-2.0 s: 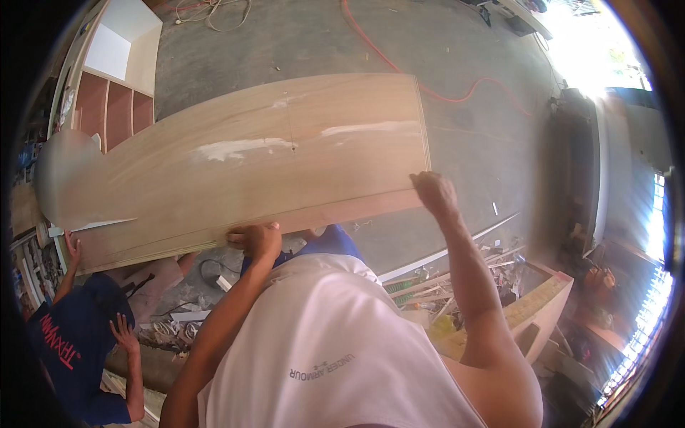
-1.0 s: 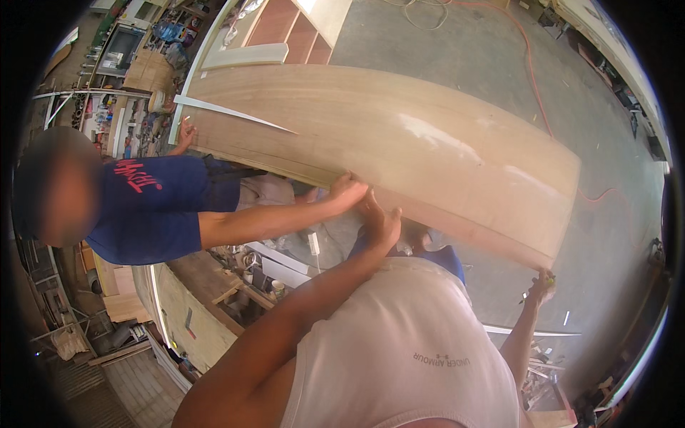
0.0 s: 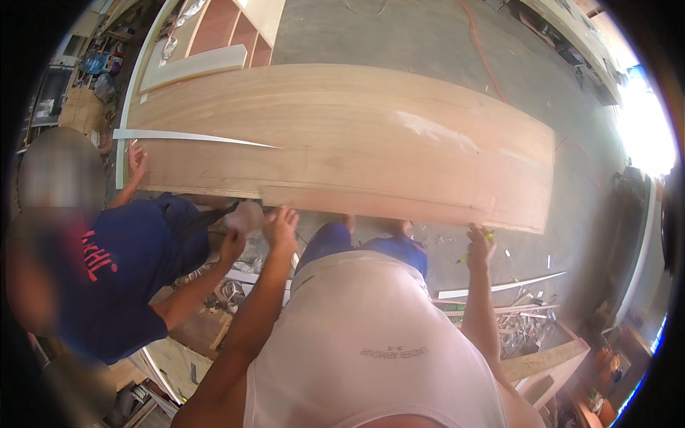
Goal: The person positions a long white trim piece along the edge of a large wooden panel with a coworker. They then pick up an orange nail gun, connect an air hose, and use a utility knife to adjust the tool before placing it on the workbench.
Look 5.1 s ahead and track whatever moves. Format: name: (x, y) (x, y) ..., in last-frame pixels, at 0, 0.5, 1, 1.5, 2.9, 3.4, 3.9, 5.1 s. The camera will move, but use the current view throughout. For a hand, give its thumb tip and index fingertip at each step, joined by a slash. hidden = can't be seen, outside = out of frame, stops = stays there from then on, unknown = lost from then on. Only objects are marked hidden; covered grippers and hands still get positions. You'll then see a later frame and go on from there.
thin reddish plywood strip: (380, 204) (308, 194) (305, 189) (307, 195) (313, 198) (325, 204) (335, 204) (311, 196)
small yellow-green utility knife: (475, 248) (405, 238) (399, 231) (414, 220) hidden (373, 170) (359, 183) hidden
left hand: (284, 206)/(284, 206) (214, 195)/(218, 197) (210, 192)/(215, 195) (216, 195)/(217, 197) (258, 197)/(249, 198) (249, 192)/(245, 200) (241, 196)/(244, 206) (249, 185)/(249, 194)
right hand: (474, 226)/(474, 224) (404, 211)/(399, 213) (395, 204)/(391, 212) (404, 219)/(416, 197) (412, 221)/(416, 200) (370, 152)/(364, 164) (352, 177)/(360, 182) (362, 208)/(364, 190)

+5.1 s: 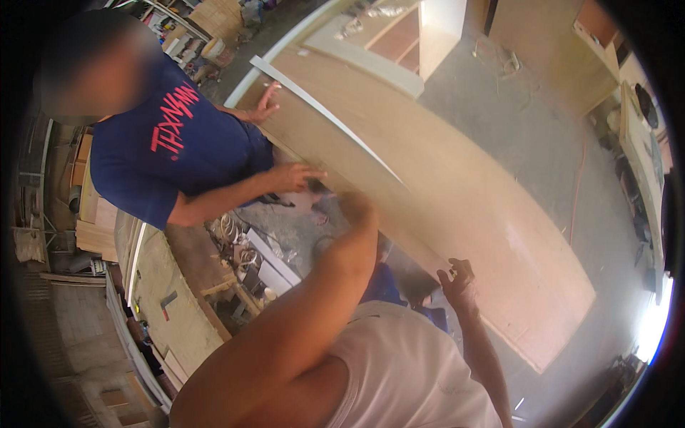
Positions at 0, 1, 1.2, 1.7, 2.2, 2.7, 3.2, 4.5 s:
thin reddish plywood strip: (398, 235) (422, 225) (419, 216) (414, 222) (413, 236) (411, 234) (421, 246) (402, 228)
long white-faced wooden trim piece: (334, 121) (388, 152) (390, 147) (390, 169) (385, 190) (387, 194) (403, 217) (420, 236)
left hand: (356, 192)/(350, 198) (355, 178)/(361, 188) (358, 172)/(365, 182) (361, 179)/(364, 190) (358, 186)/(354, 194) (358, 183)/(339, 185) (374, 178)/(337, 181) (427, 225)/(396, 233)
right hand: (442, 271)/(451, 259) (466, 214)/(469, 201) (425, 189)/(432, 176) (427, 209)/(428, 191) (425, 227)/(422, 214) (424, 233)/(421, 217) (455, 262)/(458, 241) (451, 192)/(446, 195)

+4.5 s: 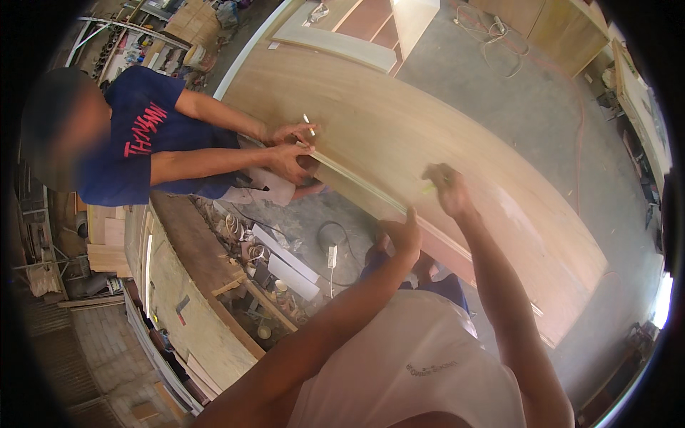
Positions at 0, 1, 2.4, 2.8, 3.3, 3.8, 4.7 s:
thin reddish plywood strip: (387, 213) (418, 245) (419, 234) (388, 209) (380, 209) (413, 228) (398, 225)
long white-faced wooden trim piece: (412, 216) (436, 221) (491, 287) (532, 338) (566, 347) stops
small yellow-green utility knife: (431, 185) (494, 263) (488, 277) (515, 305) (553, 348) (553, 334) (542, 349)
left hand: (412, 207)/(383, 218) (406, 213)/(377, 223) (400, 198)/(383, 208) (400, 215)/(392, 212) (408, 230)/(400, 233) (442, 242)/(428, 245) (348, 195)/(330, 190)
right hand: (429, 171)/(426, 174) (494, 256)/(489, 259) (487, 281)/(496, 264) (511, 305)/(520, 289) (551, 347)/(555, 339) (550, 334)/(553, 326) (539, 348)/(541, 341)

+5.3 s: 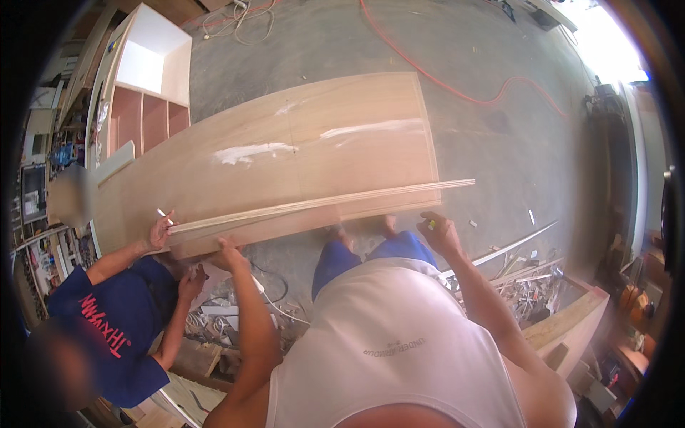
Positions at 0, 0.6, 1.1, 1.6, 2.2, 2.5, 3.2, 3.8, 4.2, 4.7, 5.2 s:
thin reddish plywood strip: (300, 223) (339, 215) (337, 211) (339, 211) (332, 210) (335, 209) (336, 210) (337, 210) (339, 209) (337, 211) (332, 214)
long white-faced wooden trim piece: (319, 202) (319, 202) (319, 202) (319, 202) (319, 202) (319, 202) (319, 202) (319, 202) (319, 202) (319, 202) (373, 210)
small yellow-green utility knife: (430, 225) (450, 215) (450, 216) (449, 222) (451, 216) (447, 218) (450, 213) (450, 198) (450, 200) (449, 201) (427, 193)
left hand: (224, 238)/(218, 242) (289, 227)/(287, 226) (273, 230)/(272, 231) (249, 222)/(246, 229) (244, 226)/(233, 226) (240, 228)/(237, 226) (247, 231)/(253, 230) (312, 220)/(315, 223) (330, 217)/(331, 220) stops
right hand: (421, 225)/(424, 217) (437, 210)/(436, 210) (438, 204)/(433, 205) (439, 199)/(437, 202) (438, 198)/(436, 202) (437, 199)/(435, 203) (435, 199)/(436, 207) (437, 200)/(442, 198) (438, 200)/(440, 200) (438, 200)/(441, 199) (428, 205)/(427, 182)

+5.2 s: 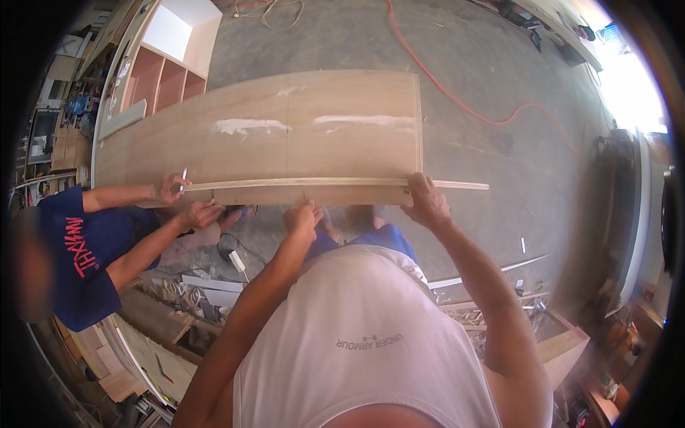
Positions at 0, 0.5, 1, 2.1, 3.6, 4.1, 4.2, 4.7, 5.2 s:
thin reddish plywood strip: (312, 196) (312, 195) (313, 195) (281, 201) (316, 194) (289, 164) stops
long white-faced wooden trim piece: (337, 182) (336, 182) (337, 181) (286, 186) (191, 138) stops
small yellow-green utility knife: (408, 190) (407, 193) hidden (227, 171) (471, 216) (435, 204) (420, 200) (388, 217) (301, 223)
left hand: (312, 200)/(314, 203) (320, 194)/(320, 198) (336, 174)/(331, 184) (344, 182)/(335, 205) (312, 194)/(317, 199) (314, 203)/(322, 210) (312, 214)/(322, 219) (295, 319)/(299, 316) (328, 335)/(330, 336)
right hand: (408, 203)/(409, 180) (408, 200)/(410, 185) (407, 203)/(409, 182) (228, 175)/(233, 175) (462, 213)/(463, 215) (425, 209)/(427, 195) (411, 206)/(412, 191) (387, 221)/(388, 223) (353, 219)/(357, 221)

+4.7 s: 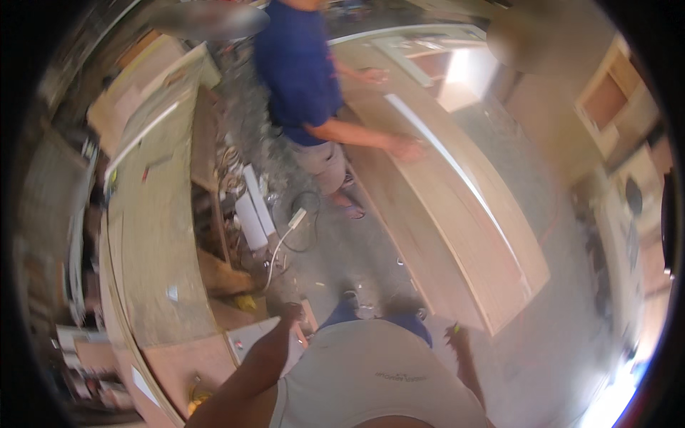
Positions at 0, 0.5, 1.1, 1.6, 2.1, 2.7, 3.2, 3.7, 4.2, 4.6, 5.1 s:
small yellow-green utility knife: (455, 330) (414, 268) (367, 202) hidden hidden hidden hidden hidden (339, 48) (330, 68) (319, 57)
left hand: (300, 302)/(305, 304) (299, 339)/(299, 342) (251, 253)/(256, 255) (257, 225)/(259, 227) (248, 196)/(251, 198) (229, 147)/(229, 149) (224, 138)/(224, 142) (237, 97)/(238, 100) (256, 75)/(257, 79) (279, 60)/(279, 64) (344, 24)/(347, 29)
right hand: (453, 330)/(449, 333) (435, 306)/(433, 310) (360, 208)/(365, 212) (374, 216)/(373, 225) (351, 154)/(355, 160) (309, 172)/(311, 178) (276, 150)/(276, 156) (282, 97)/(284, 103) (337, 47)/(341, 49) (326, 66)/(326, 71) (317, 55)/(316, 60)

